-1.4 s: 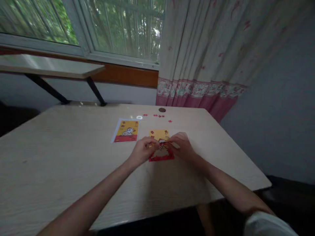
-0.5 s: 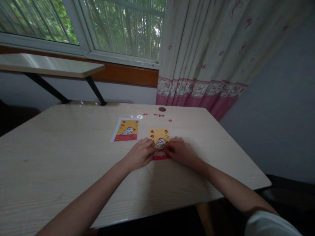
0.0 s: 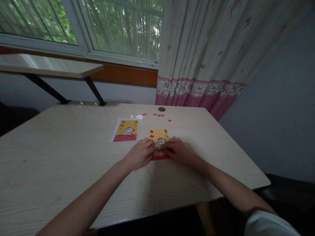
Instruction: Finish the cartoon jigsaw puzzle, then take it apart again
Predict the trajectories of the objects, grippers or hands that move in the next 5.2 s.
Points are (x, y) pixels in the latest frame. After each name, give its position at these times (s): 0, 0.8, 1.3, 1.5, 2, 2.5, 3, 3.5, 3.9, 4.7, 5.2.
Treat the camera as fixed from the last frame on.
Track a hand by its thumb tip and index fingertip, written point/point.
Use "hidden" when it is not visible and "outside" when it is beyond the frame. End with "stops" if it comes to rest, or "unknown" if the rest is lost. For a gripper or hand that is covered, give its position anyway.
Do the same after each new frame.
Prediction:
red puzzle piece: (163, 115) (163, 115) (163, 116) (166, 119) (161, 144) (158, 140) (158, 142) (156, 151) (154, 152) hidden hidden
left hand: (153, 153)/(159, 151) (147, 146)/(150, 145) (148, 146)/(151, 145) (148, 146)/(151, 145) (156, 150)/(157, 151) (152, 142)/(153, 144) (154, 144)/(154, 146) (144, 148)/(150, 148) (146, 152)/(154, 153) stops
right hand: (165, 151)/(161, 150) (168, 121)/(165, 121) (164, 118)/(164, 117) (166, 121)/(166, 121) (162, 147)/(160, 144) (162, 141)/(161, 139) (160, 145)/(160, 141) (157, 153)/(158, 149) (159, 153)/(158, 149) (163, 147)/(162, 146) (171, 138)/(168, 136)

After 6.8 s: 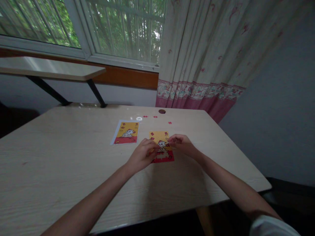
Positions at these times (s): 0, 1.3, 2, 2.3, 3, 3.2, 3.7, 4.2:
red puzzle piece: (166, 144) (166, 147) (166, 152) (166, 153) (167, 153) hidden hidden hidden
red puzzle piece: (145, 117) (145, 117) (145, 117) (145, 117) (145, 117) (145, 117) (145, 117) (152, 123)
left hand: (155, 151)/(161, 150) (150, 146)/(152, 146) (159, 158)/(165, 153) (160, 157)/(165, 154) (160, 158)/(166, 154) (152, 150)/(157, 147) (148, 149)/(150, 148) (148, 149)/(151, 148)
right hand: (168, 143)/(168, 142) (168, 149)/(168, 146) (168, 154)/(168, 149) (169, 153)/(168, 151) (169, 154)/(169, 153) (167, 146)/(166, 145) (147, 122)/(147, 116) (154, 126)/(152, 124)

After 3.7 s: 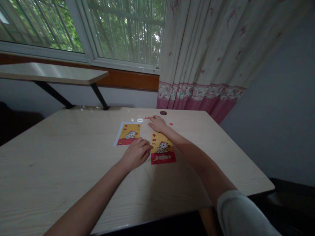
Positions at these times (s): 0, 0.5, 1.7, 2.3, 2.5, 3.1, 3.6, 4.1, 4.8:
red puzzle piece: (147, 118) (154, 125) (167, 142) (163, 144) (161, 145) (168, 146) (161, 157) stops
left hand: (150, 150)/(153, 149) (150, 151)/(153, 150) (157, 147)/(160, 147) (159, 149)/(159, 144) (159, 148)/(160, 143) (152, 154)/(155, 145) (152, 155)/(155, 147) (155, 155)/(154, 147) (156, 156)/(154, 146)
right hand: (149, 123)/(149, 118) (156, 127)/(154, 125) (169, 142)/(169, 139) (166, 146)/(165, 142) (164, 149)/(163, 144) (169, 149)/(169, 145) (163, 158)/(163, 155) (162, 159)/(161, 156) (163, 161)/(161, 160)

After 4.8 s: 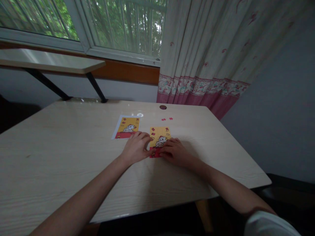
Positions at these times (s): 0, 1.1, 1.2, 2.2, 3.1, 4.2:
red puzzle piece: (171, 119) (171, 119) (171, 119) (180, 133) (164, 136) (167, 145)
left hand: (154, 149)/(153, 140) (154, 150)/(154, 139) (154, 150)/(154, 139) (155, 143)/(159, 140) (162, 138)/(162, 140) (155, 148)/(156, 137)
right hand: (161, 155)/(159, 154) (171, 144)/(169, 136) (173, 131)/(170, 126) (180, 134)/(178, 134) (168, 139)/(167, 134) (166, 149)/(166, 146)

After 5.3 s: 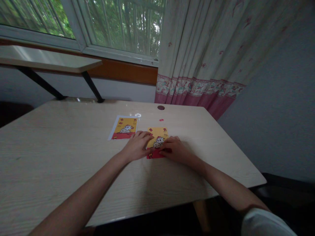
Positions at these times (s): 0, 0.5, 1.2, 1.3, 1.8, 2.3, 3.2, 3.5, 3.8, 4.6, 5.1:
red puzzle piece: (161, 120) (161, 120) (161, 120) (161, 120) (172, 130) (164, 141) (162, 138) (166, 139) (168, 150) (165, 151) hidden
left hand: (152, 149)/(154, 138) (153, 149)/(154, 138) (156, 145)/(154, 137) (154, 143)/(153, 136) (153, 141)/(154, 138) (162, 145)/(163, 140) (161, 141)/(161, 137) (158, 141)/(159, 135) (150, 148)/(158, 148) (158, 153)/(166, 153) (152, 146)/(156, 139)
right hand: (161, 153)/(160, 151) (165, 146)/(164, 144) (165, 122)/(163, 119) (163, 121)/(162, 119) (173, 130)/(173, 130) (165, 143)/(166, 142) (168, 139)/(167, 138) (169, 140)/(169, 140) (169, 150)/(169, 150) (167, 151)/(168, 148) (168, 145)/(166, 135)

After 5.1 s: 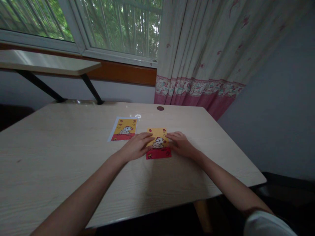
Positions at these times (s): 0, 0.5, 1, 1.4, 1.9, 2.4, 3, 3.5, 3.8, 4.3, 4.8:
yellow and red cartoon jigsaw puzzle: (158, 143) (158, 143) (158, 143) (158, 143) (158, 143) (171, 141) (206, 144) (211, 144) stops
cartoon reference picture sheet: (124, 129) (124, 129) (124, 129) (124, 129) (124, 129) (123, 128) (124, 128) (136, 128) (144, 128) (172, 124) (194, 120)
left hand: (151, 147)/(156, 140) (154, 146)/(156, 138) (156, 143)/(158, 134) (149, 150)/(152, 140) (142, 147)/(144, 140) (135, 141)/(135, 137) (120, 133)/(119, 131) (132, 138)/(132, 136) (141, 145)/(143, 140) (140, 145)/(142, 141) (143, 142)/(143, 139)
right hand: (168, 146)/(165, 136) (166, 145)/(164, 136) (163, 142)/(161, 132) (167, 150)/(165, 136) (159, 145)/(158, 135) (166, 142)/(166, 133) (201, 144)/(199, 136) (187, 141)/(184, 133) (150, 134)/(151, 130) unknown

